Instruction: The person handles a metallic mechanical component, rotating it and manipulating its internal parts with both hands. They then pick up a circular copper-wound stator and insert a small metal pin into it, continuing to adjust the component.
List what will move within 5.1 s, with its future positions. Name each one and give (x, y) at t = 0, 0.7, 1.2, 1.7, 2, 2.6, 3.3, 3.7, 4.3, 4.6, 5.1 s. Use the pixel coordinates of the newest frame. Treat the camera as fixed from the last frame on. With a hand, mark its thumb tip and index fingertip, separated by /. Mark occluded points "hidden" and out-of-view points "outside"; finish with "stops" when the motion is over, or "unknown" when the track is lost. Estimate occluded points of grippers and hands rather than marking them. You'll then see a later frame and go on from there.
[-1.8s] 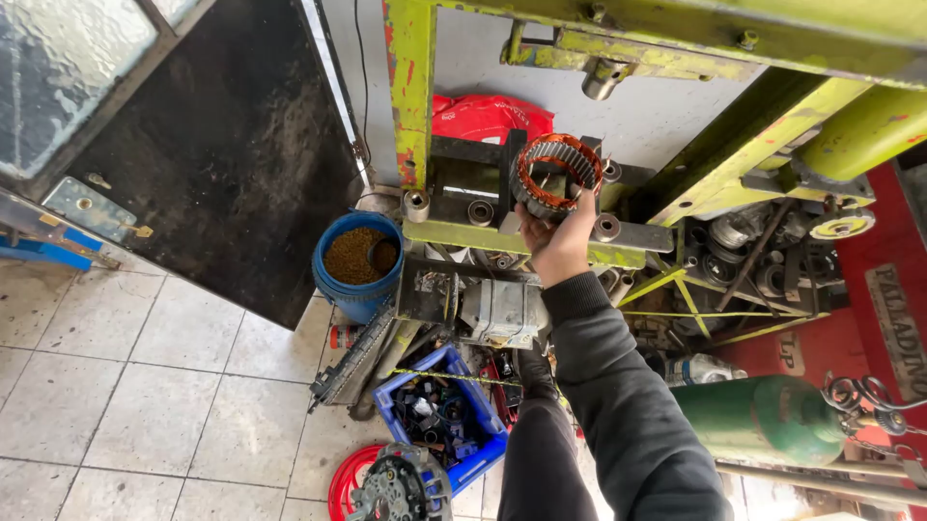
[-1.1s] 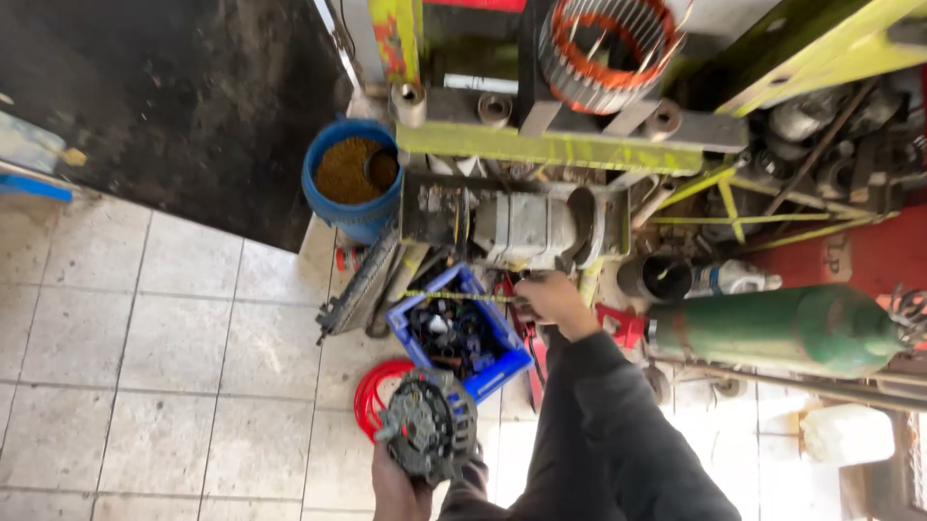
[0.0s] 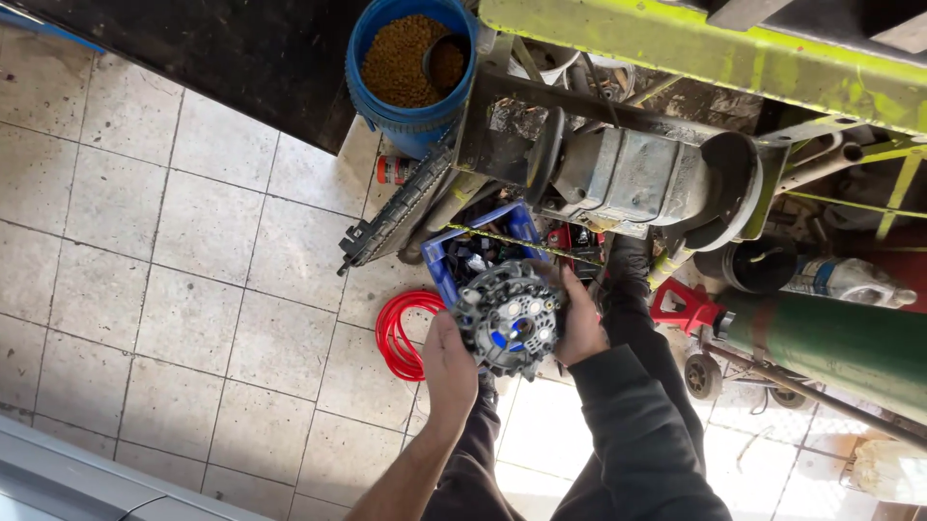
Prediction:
grey metal alternator end housing: (508, 318) (524, 279) (520, 264) (519, 258) (514, 257) (505, 254) (490, 247) (488, 248) (481, 246) (473, 246) (465, 252)
left hand: (440, 313)/(472, 312) (491, 243)/(496, 268) (485, 214)/(498, 236) (482, 209)/(501, 227) (476, 208)/(495, 219) (473, 204)/(493, 216) (471, 197)/(486, 210) (478, 196)/(490, 213) (485, 192)/(491, 213) (483, 194)/(486, 214) (479, 202)/(482, 225)
right hand: (561, 265)/(525, 264) (563, 250)/(540, 252) (551, 241)/(528, 243) (557, 238)/(531, 237) (557, 239)/(533, 235) (552, 244)/(529, 237) (541, 249)/(522, 247) (537, 260)/(512, 255) (526, 262)/(498, 257) (514, 264)/(489, 262) (502, 268)/(486, 262)

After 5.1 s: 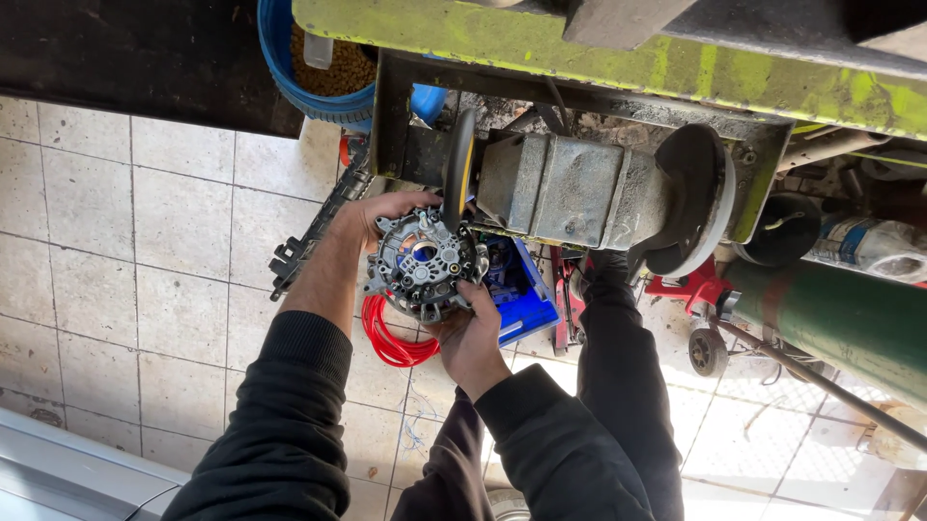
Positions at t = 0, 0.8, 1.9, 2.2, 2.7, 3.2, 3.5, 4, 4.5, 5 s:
grey metal alternator end housing: (426, 262) (419, 264) (416, 269) (420, 291) (428, 301) (433, 299) (432, 301) (439, 328) stops
left hand: (439, 200)/(447, 224) (438, 204)/(448, 224) (424, 211)/(437, 233) (404, 238)/(426, 257) (411, 266)/(423, 288) (413, 265)/(429, 285) (410, 274)/(425, 293) (413, 336)/(431, 349) (423, 335)/(438, 350) (422, 334)/(440, 344)
right hand: (464, 283)/(449, 273) (452, 290)/(444, 273) (460, 295)/(449, 273) (471, 283)/(481, 249) (435, 325)/(451, 273) (438, 319)/(455, 271) (440, 326)/(455, 279) (445, 365)/(463, 313) (448, 363)/(474, 306) (449, 366)/(464, 312)

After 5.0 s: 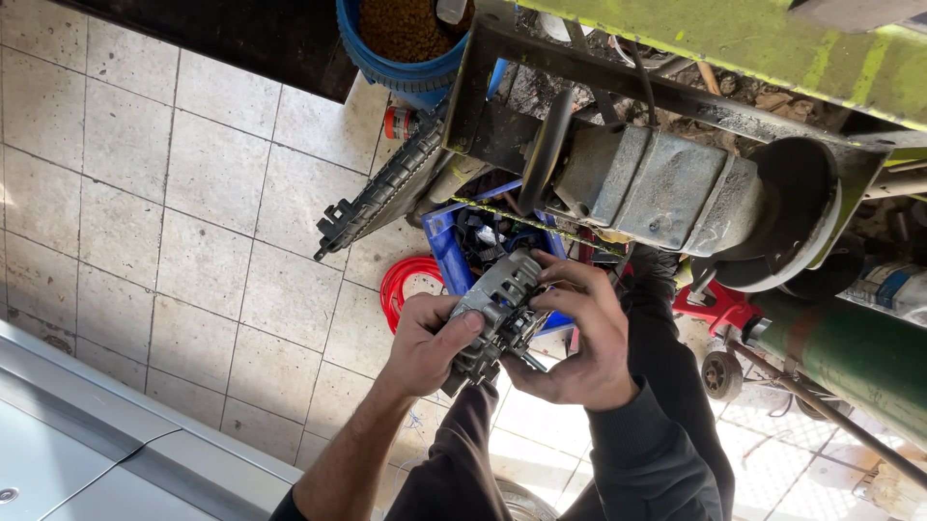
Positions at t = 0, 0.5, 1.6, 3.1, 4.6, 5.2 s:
grey metal alternator end housing: (494, 318) (494, 323) (506, 320) (519, 293) (505, 251) (497, 249)
left hand: (476, 320)/(489, 333) (472, 312)/(489, 329) (478, 298)/(498, 322) (454, 271)/(496, 260) (476, 194)/(499, 211) (473, 193)/(496, 209)
right hand: (503, 356)/(532, 305) (503, 358)/(530, 305) (513, 354)/(541, 298) (550, 297)/(572, 232) (536, 234)/(555, 242) (522, 236)/(547, 245)

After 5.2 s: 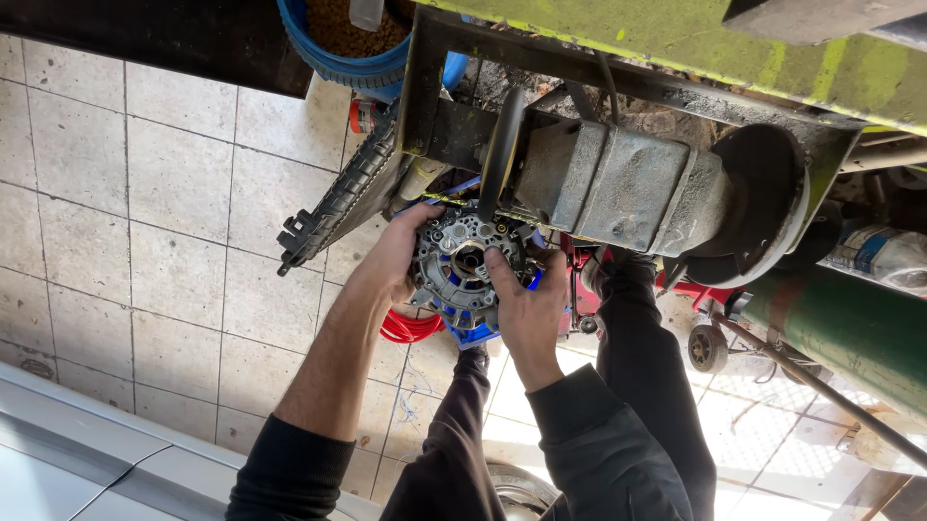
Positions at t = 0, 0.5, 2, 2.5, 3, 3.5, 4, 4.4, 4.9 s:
grey metal alternator end housing: (468, 265) (467, 263) (468, 262) (473, 264) (484, 260) (485, 251) (484, 256) (481, 257) (476, 267)
left hand: (438, 207)/(464, 221) (437, 209)/(463, 223) (441, 203)/(464, 222) (438, 222)/(454, 234) (471, 244)/(478, 253) (455, 229)/(470, 228) (453, 231)/(467, 230) (447, 230)/(460, 232) (449, 265)/(464, 261)
right hand: (490, 254)/(519, 258) (489, 257)/(520, 262) (493, 251)/(522, 256) (498, 270)/(523, 247) (534, 241)/(518, 219) (550, 239)/(525, 217) (547, 243)/(523, 218) (541, 241)/(518, 218) (526, 266)/(515, 228)

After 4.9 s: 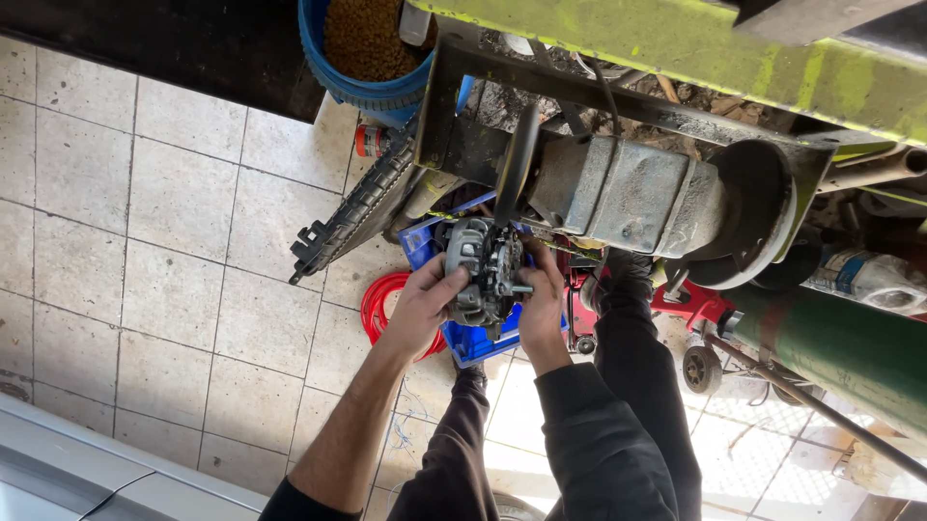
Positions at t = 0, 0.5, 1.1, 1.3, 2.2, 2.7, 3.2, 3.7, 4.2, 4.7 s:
grey metal alternator end housing: (484, 272) (486, 277) (483, 291) (478, 293) (491, 264) (492, 263) (492, 263) (492, 262) (490, 265) (472, 276)
left hand: (459, 268)/(472, 266) (461, 280)/(474, 275) (456, 290)/(473, 280) (440, 251)/(471, 258) (458, 200)/(480, 230) (460, 201)/(480, 233) (460, 202)/(480, 230) (460, 201)/(479, 229) (458, 202)/(479, 227) (435, 234)/(452, 257)
right hand: (530, 272)/(520, 237) (530, 286)/(525, 246) (513, 281)/(511, 253) (500, 296)/(507, 249) (526, 260)/(524, 226) (524, 260)/(523, 224) (523, 261)/(523, 224) (523, 261)/(523, 225) (520, 260)/(522, 226) (486, 284)/(518, 233)

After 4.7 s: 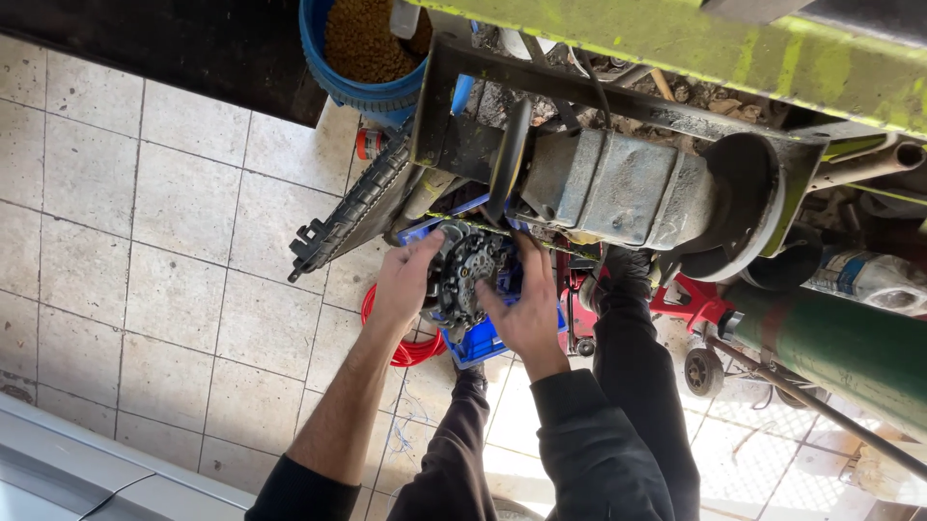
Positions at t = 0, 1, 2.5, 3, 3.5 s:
grey metal alternator end housing: (469, 275) (447, 336) (427, 433) (422, 386) (431, 355)
left hand: (433, 235)/(450, 257) (426, 292)/(438, 318) (444, 345)/(462, 366) (374, 301)/(433, 319) (346, 300)/(410, 292)
right hand: (483, 283)/(515, 233) (464, 350)/(469, 294) (458, 444)/(457, 401) (909, 177)/outside outside

